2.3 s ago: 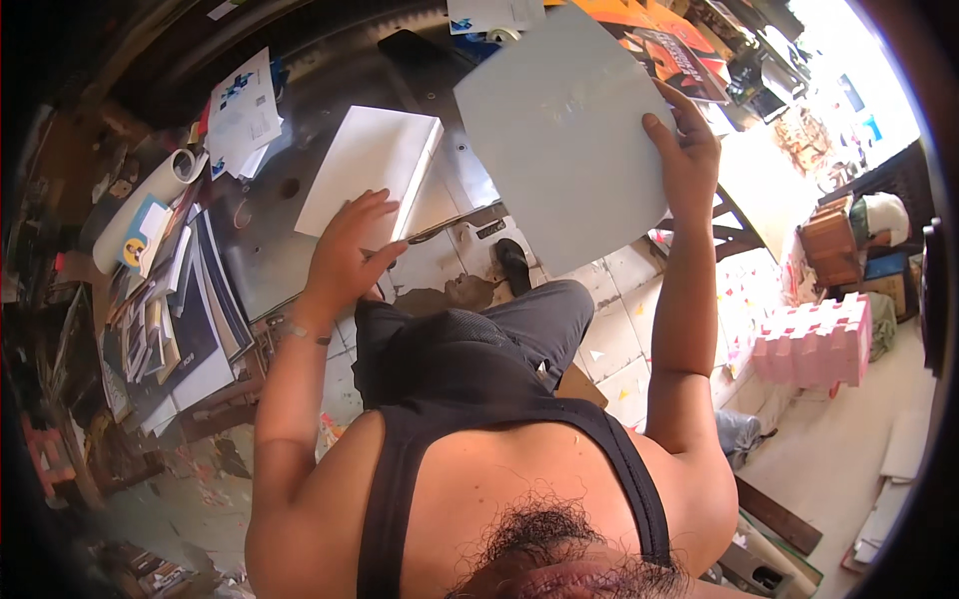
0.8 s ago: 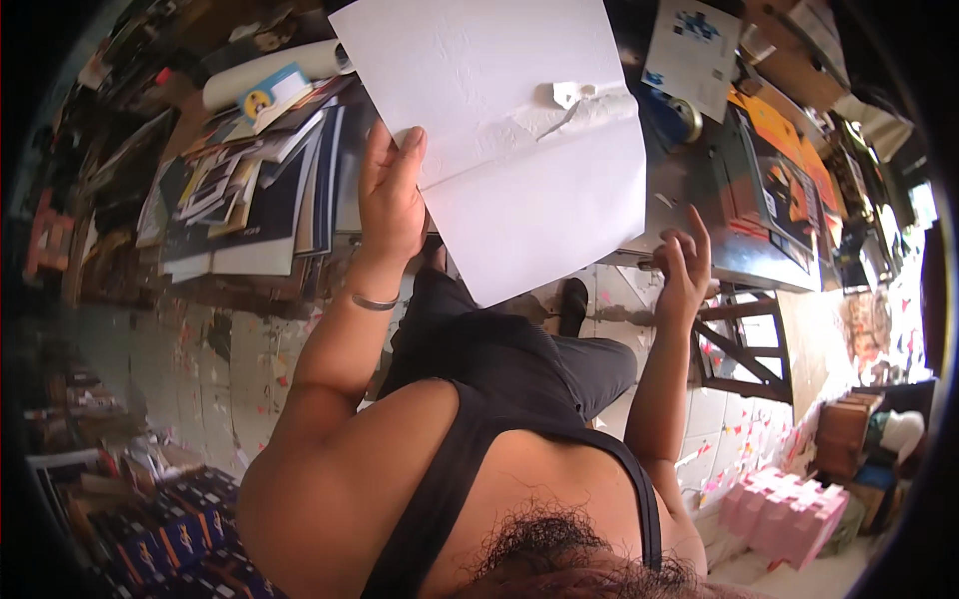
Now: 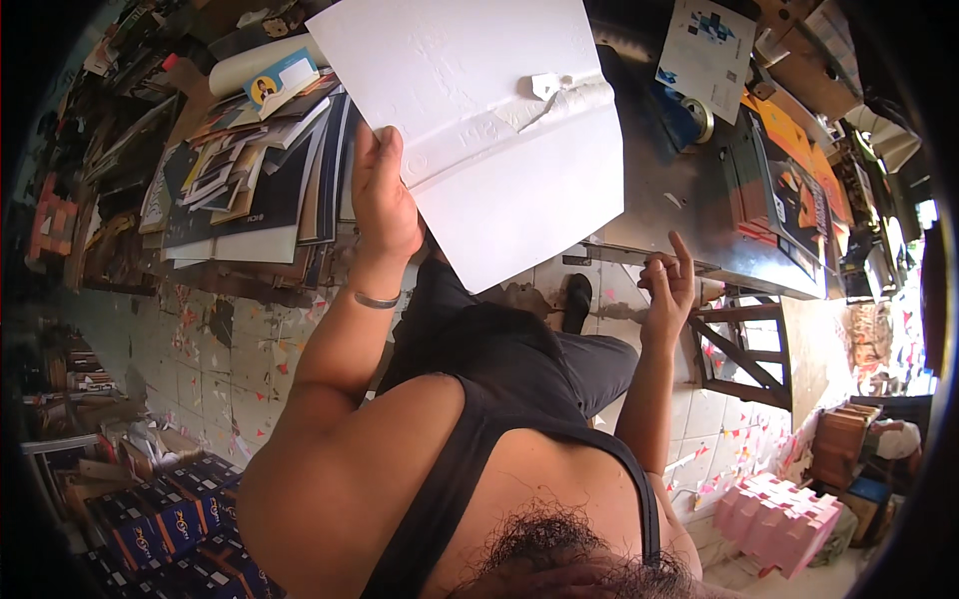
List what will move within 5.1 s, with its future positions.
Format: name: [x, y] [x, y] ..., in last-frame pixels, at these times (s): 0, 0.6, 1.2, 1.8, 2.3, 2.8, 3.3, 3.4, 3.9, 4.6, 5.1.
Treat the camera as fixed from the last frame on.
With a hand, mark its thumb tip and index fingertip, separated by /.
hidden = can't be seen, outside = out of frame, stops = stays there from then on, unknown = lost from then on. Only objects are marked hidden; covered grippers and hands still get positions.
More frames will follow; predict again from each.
torn white paper book cover: [482, 132] [535, 146] [527, 137] [233, 113] [265, 113] stops
thick white coverless book: [525, 158] [525, 158] [525, 158] [525, 158] [525, 158] [529, 161] [533, 196] [536, 193] [537, 186] [544, 182] [549, 189]
left hand: [390, 126]/[399, 89] [458, 152]/[473, 125] [422, 132]/[430, 120] [168, 150]/[179, 139] [465, 188]/[407, 90] [502, 219]/[496, 179] [433, 179]/[444, 132] [435, 170]/[448, 131] [444, 142]/[454, 114] [506, 183]/[494, 148] [508, 178]/[500, 149]
right hand: [654, 258]/[671, 231] [525, 262]/[555, 164] [549, 261]/[573, 172] [624, 284]/[659, 238] [603, 224]/[625, 192] [589, 237]/[620, 197] [594, 227]/[609, 193] [591, 223]/[610, 191] [609, 199]/[620, 173] [584, 215]/[617, 184] [591, 219]/[621, 192]

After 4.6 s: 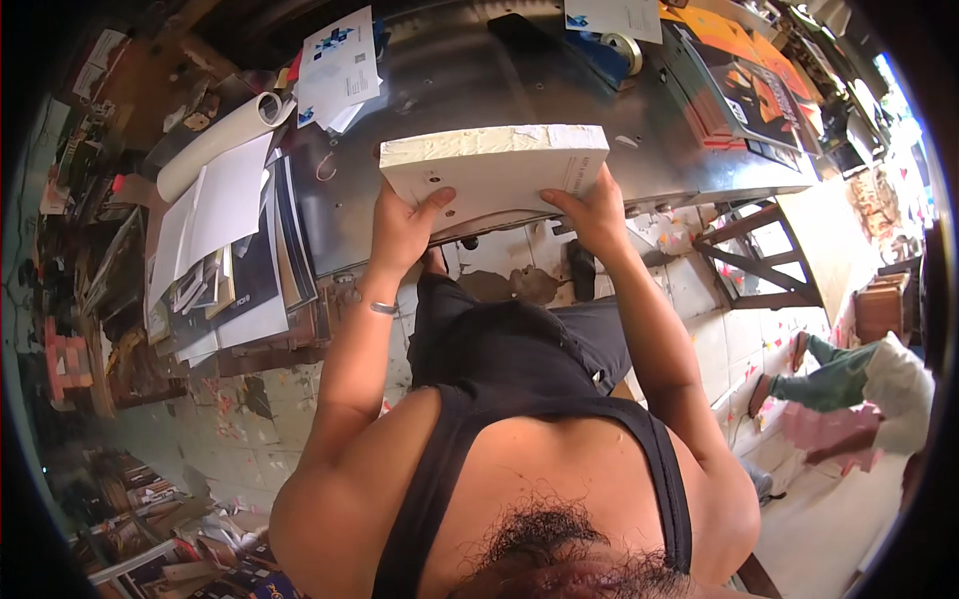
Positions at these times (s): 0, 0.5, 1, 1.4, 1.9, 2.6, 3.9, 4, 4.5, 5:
thick white coverless book: [493, 171] [501, 176] [501, 182] [491, 191] [517, 187] [511, 185] [501, 182] [502, 181] [501, 193] [508, 186]
left hand: [455, 187]/[433, 157] [453, 182]/[438, 156] [451, 192]/[438, 166] [422, 180]/[384, 134] [530, 155]/[528, 130] [541, 139]/[533, 132] [536, 147]/[525, 141] [538, 146]/[524, 142] [554, 169]/[546, 142] [558, 170]/[551, 134]
right hand: [543, 189]/[566, 146] [552, 190]/[573, 152] [555, 203]/[570, 167] stops

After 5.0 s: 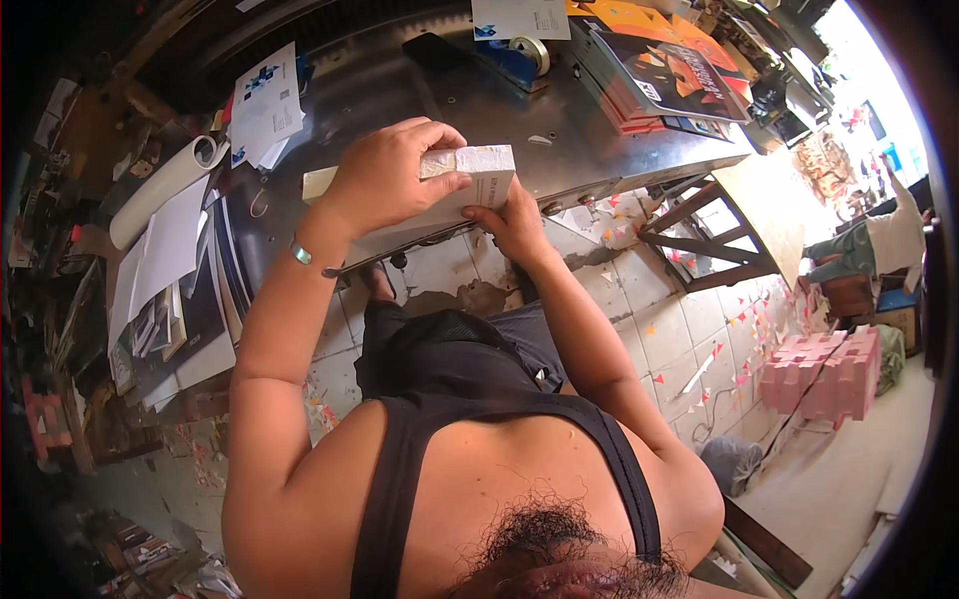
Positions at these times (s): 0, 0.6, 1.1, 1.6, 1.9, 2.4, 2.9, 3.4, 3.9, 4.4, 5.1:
thick white coverless book: [426, 201] [417, 184] [421, 189] [419, 185] [419, 184] [418, 179] [420, 178] [420, 180] [423, 183] [422, 184] [427, 175]
left hand: [464, 176]/[455, 143] [470, 169]/[461, 147] [473, 172]/[464, 149] [479, 177]/[458, 154] [480, 176]/[457, 151] [481, 179]/[457, 166] [481, 181]/[458, 158] [479, 184]/[460, 156] [475, 178]/[467, 147] [466, 180]/[464, 151] [464, 180]/[454, 153]
right hand: [463, 208]/[482, 173] [480, 166]/[487, 143] [489, 173]/[500, 121] [493, 173]/[467, 154] [496, 173]/[471, 154] [495, 175]/[477, 154] [493, 177]/[474, 156] [492, 181]/[480, 159] [501, 187]/[511, 121] [505, 187]/[520, 165] [482, 193]/[489, 156]

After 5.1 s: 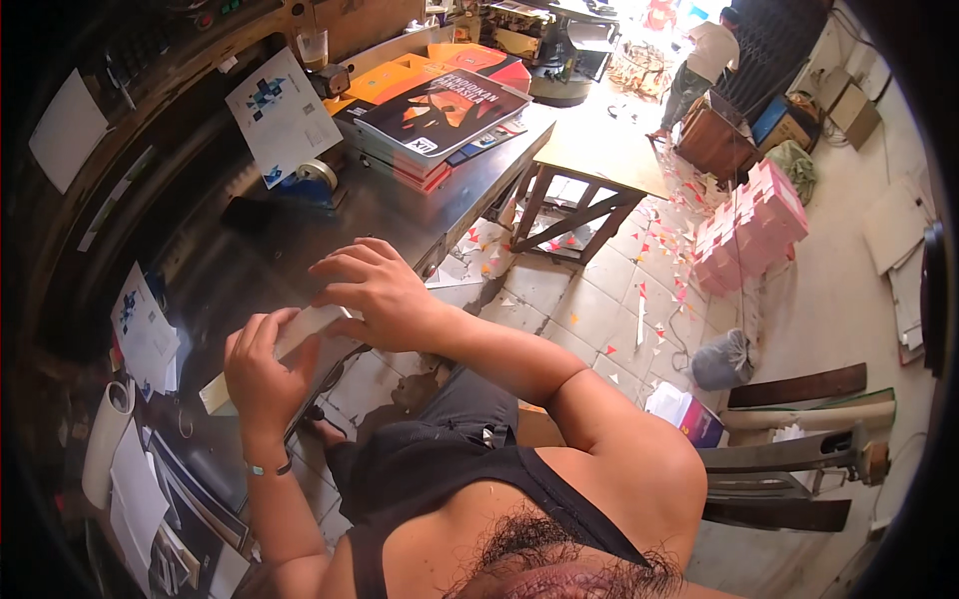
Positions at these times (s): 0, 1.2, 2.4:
left hand: [314, 331]/[294, 312] [310, 334]/[289, 315] [334, 331]/[329, 285]
right hand: [335, 331]/[321, 299] [325, 330]/[311, 290] [407, 255]/[420, 239]

